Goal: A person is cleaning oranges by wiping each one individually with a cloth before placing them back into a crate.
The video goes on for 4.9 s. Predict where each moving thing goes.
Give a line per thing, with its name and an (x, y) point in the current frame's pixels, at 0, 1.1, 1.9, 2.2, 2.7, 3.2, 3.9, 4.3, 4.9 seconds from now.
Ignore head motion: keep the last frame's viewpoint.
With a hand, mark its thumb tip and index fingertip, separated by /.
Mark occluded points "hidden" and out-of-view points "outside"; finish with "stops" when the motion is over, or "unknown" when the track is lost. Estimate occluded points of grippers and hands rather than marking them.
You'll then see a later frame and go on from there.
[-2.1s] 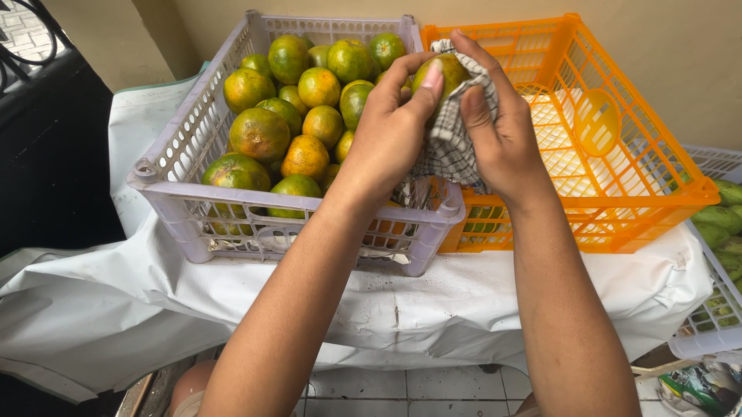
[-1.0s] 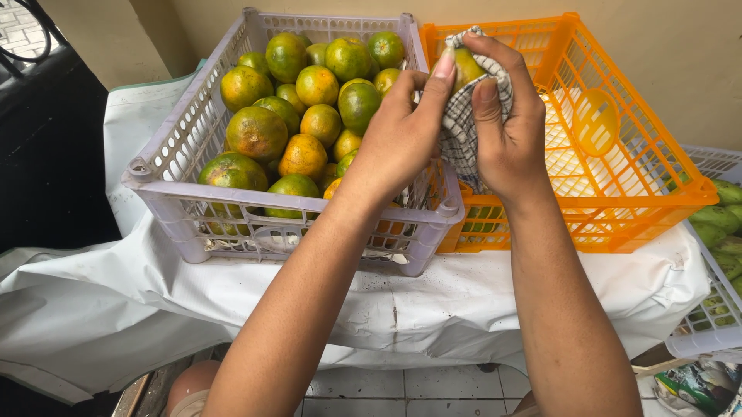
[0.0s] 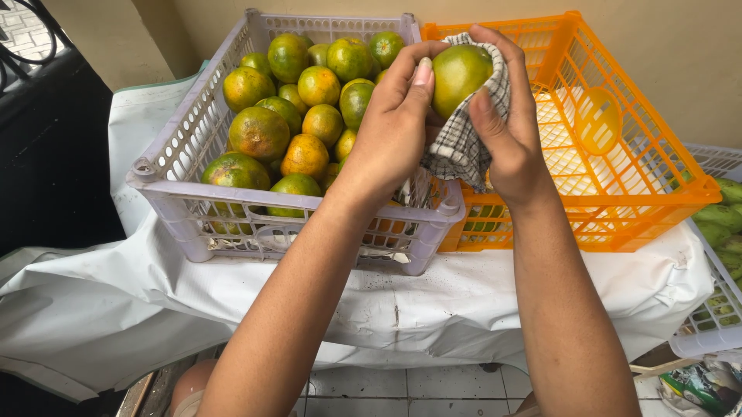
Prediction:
green-yellow orange: (463, 79) (464, 90) (450, 84) (456, 86) (462, 82) (449, 86) (452, 87) (448, 84) (457, 87)
left hand: (429, 66)/(451, 54) (429, 60)/(451, 68) (455, 73)/(459, 57) (456, 90)/(463, 39) (455, 81)/(454, 67) (435, 63)/(432, 78) (419, 56)/(426, 73) (444, 71)/(448, 71) (426, 61)/(450, 59)
right hand: (479, 94)/(473, 34) (486, 87)/(467, 46) (460, 104)/(461, 43) (503, 69)/(471, 38) (496, 73)/(471, 42) (430, 126)/(460, 40) (466, 107)/(470, 32) (473, 100)/(471, 33) (501, 78)/(469, 36)

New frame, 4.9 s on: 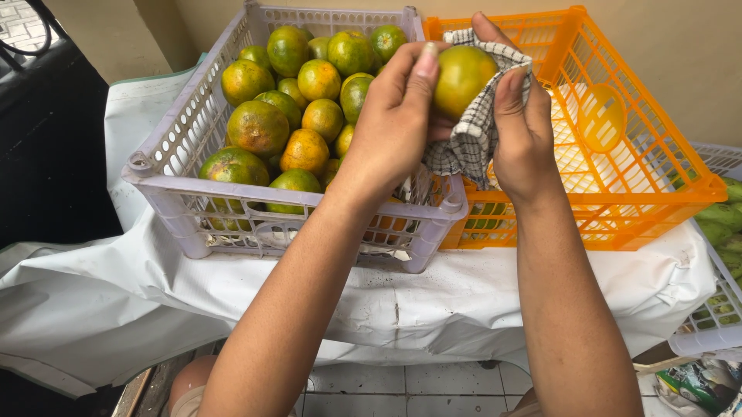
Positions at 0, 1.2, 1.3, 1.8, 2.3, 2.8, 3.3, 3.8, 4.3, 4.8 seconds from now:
left hand: (431, 54)/(455, 52) (464, 79)/(459, 48) (453, 68)/(444, 54) (444, 54)/(445, 63) (455, 69)/(446, 75) (458, 69)/(453, 65) (429, 39)/(433, 75) (430, 45)/(428, 67) (468, 87)/(488, 52) (454, 62)/(460, 36)
right hand: (509, 71)/(475, 29) (500, 75)/(474, 34) (502, 72)/(473, 32) (494, 77)/(478, 26) (508, 70)/(467, 41) (472, 97)/(467, 34) (492, 79)/(469, 35) (493, 74)/(464, 36) (529, 60)/(475, 38) (502, 72)/(485, 30)

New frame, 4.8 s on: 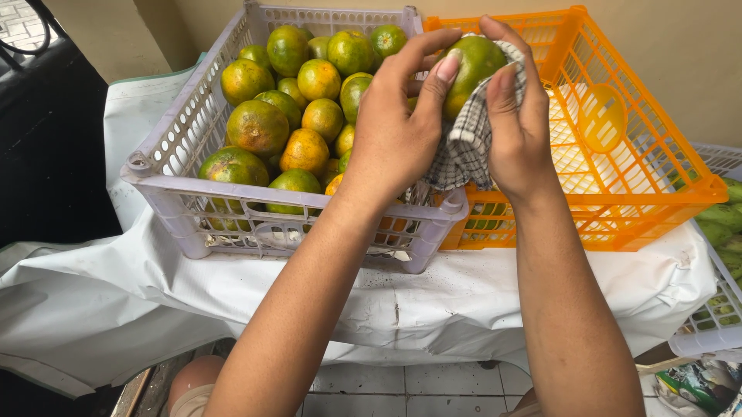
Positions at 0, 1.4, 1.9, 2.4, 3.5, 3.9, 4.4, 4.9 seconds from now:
green-yellow orange: (473, 72) (453, 65) (458, 80) (459, 81) (477, 83) (482, 70) (486, 76) (486, 74)
checkered cloth: (472, 127) (465, 129) (470, 127) (472, 123) (488, 120) (489, 112) (490, 120) (481, 123)
left hand: (454, 62)/(461, 36) (427, 47)/(445, 47) (419, 41)/(431, 70) (467, 72)/(468, 60) (469, 119)/(504, 52) (486, 81)/(460, 71) (475, 117)/(490, 34) (458, 59)/(462, 62)
right hand: (503, 72)/(486, 29) (495, 76)/(477, 21) (495, 75)/(465, 50) (500, 71)/(475, 81) (525, 61)/(494, 60) (532, 66)/(541, 35) (536, 60)/(501, 54) (523, 62)/(516, 46)

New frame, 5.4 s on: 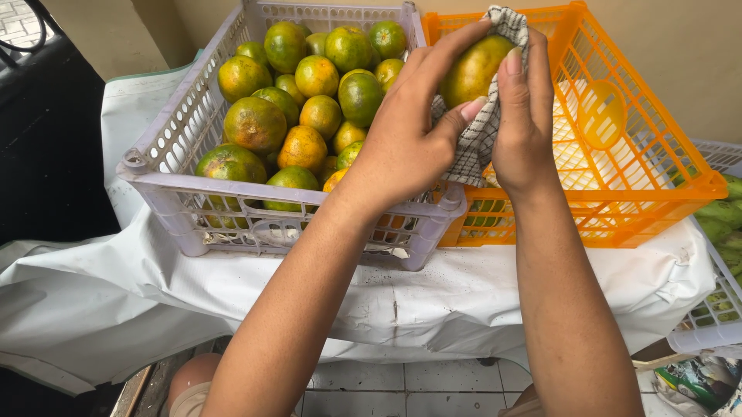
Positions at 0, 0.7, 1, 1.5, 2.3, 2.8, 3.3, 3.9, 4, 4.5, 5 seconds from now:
green-yellow orange: (478, 73) (452, 76) (445, 81) (465, 79) (466, 73) (452, 77) (398, 36) (396, 34) (404, 39) (449, 76) (501, 93)
checkered cloth: (481, 118) (466, 118) (472, 118) (468, 119) (478, 118) (460, 125) (450, 117) (415, 179) (418, 186) (449, 165) (449, 165)
left hand: (476, 108)/(485, 24) (419, 33)/(432, 72) (444, 53)/(431, 57) (459, 61)/(447, 61) (463, 74)/(442, 52) (462, 59)/(452, 55) (396, 22)/(372, 9) (399, 25)/(367, 2) (409, 27)/(377, 5) (463, 86)/(436, 41) (490, 158)/(463, 82)
right hand: (512, 58)/(492, 35) (450, 120)/(479, 19) (495, 69)/(478, 87) (498, 76)/(473, 40) (528, 56)/(481, 32) (468, 94)/(464, 35) (472, 103)/(476, 82) (426, 162)/(399, 154) (431, 163)/(400, 148) (502, 61)/(467, 46) (472, 96)/(500, 71)

